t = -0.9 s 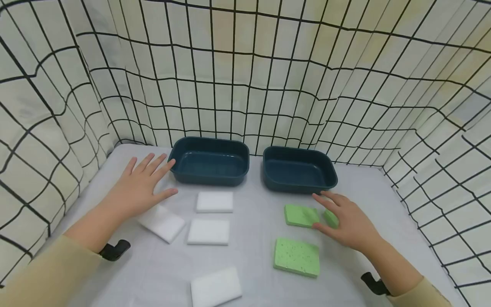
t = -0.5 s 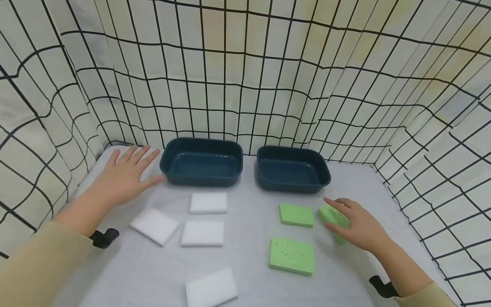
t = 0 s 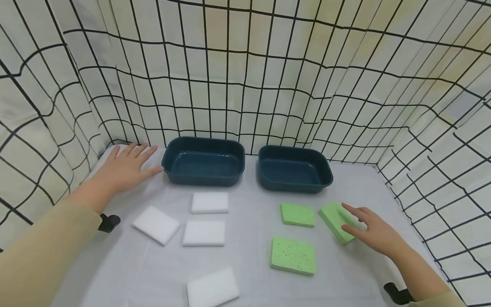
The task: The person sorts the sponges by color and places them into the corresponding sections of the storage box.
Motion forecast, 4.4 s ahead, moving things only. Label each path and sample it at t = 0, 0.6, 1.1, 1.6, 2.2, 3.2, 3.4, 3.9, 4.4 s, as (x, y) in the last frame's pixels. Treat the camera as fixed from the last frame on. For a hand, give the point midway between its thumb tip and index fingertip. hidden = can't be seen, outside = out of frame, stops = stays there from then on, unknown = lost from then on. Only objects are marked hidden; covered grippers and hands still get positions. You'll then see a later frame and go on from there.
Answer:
green sponge: (338, 222) (339, 220) (339, 221) (341, 217) (341, 207) (290, 172) (276, 167) (234, 152) (211, 157)
right hand: (331, 214) (329, 222) (329, 226) (331, 222) (332, 211) (284, 177) (270, 172) (232, 158) (209, 160)

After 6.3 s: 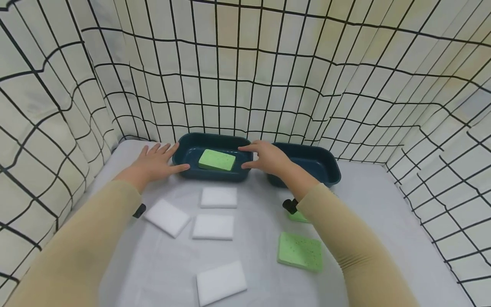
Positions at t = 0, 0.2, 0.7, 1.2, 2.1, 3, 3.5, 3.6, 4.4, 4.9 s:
green sponge: (297, 217) (297, 217) (297, 217) (297, 217) (306, 210) (302, 194) (271, 169) (262, 164) (220, 160) (213, 161)
right hand: (231, 158) (244, 163) (286, 186) (305, 197) (302, 213) (301, 198) (270, 172) (261, 167) (219, 162) (210, 163)

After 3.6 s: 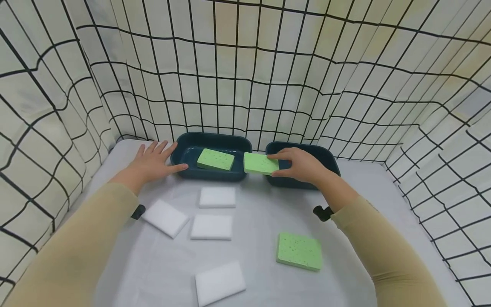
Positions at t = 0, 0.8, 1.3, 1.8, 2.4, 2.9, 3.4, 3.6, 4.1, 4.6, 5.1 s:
green sponge: (261, 164) (219, 160) (211, 161) stops
speckled green sponge: (299, 252) (299, 252) (299, 252) (299, 252) (299, 252) (299, 252) (299, 252) (299, 252) (301, 249) (300, 232) (288, 200)
right hand: (260, 166) (218, 161) (209, 163) (213, 159) (241, 164) (283, 205) (295, 233) (297, 246) (297, 252) (299, 234) (288, 204)

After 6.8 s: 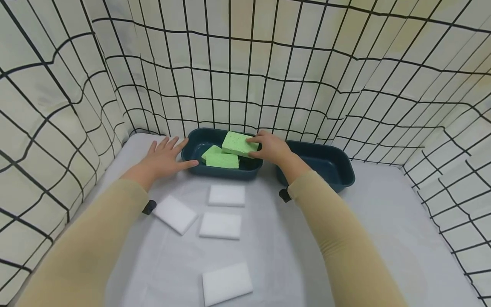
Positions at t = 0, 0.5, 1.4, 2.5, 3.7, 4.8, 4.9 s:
right hand: (237, 148) (238, 150) (249, 147) (332, 167) (337, 171) stops

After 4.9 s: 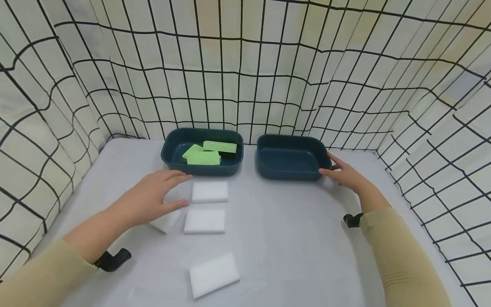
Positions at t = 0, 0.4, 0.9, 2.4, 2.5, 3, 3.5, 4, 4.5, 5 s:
white sponge: (214, 275) (214, 275) (215, 273) (215, 252) (217, 243) (242, 189) (270, 158) (284, 156) (290, 163) (287, 164)
left hand: (182, 190) (197, 240) (202, 277) (198, 256) (199, 248) (224, 196) (254, 162) (269, 158) (275, 161) (275, 156)

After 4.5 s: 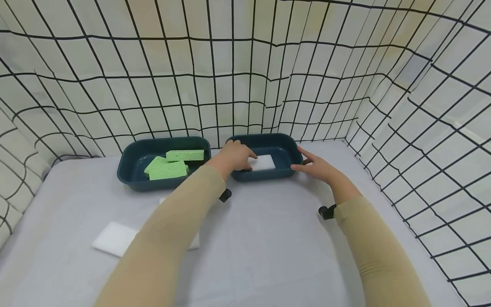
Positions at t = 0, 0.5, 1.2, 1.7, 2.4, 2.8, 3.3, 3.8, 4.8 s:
white sponge: (194, 241) (194, 241) (194, 241) (194, 241) (194, 241) (166, 243) (168, 244) (172, 232) (237, 171)
left hand: (246, 163) (244, 158) (224, 166) (191, 194) (154, 236) (150, 245) (150, 246) (155, 235) (216, 177)

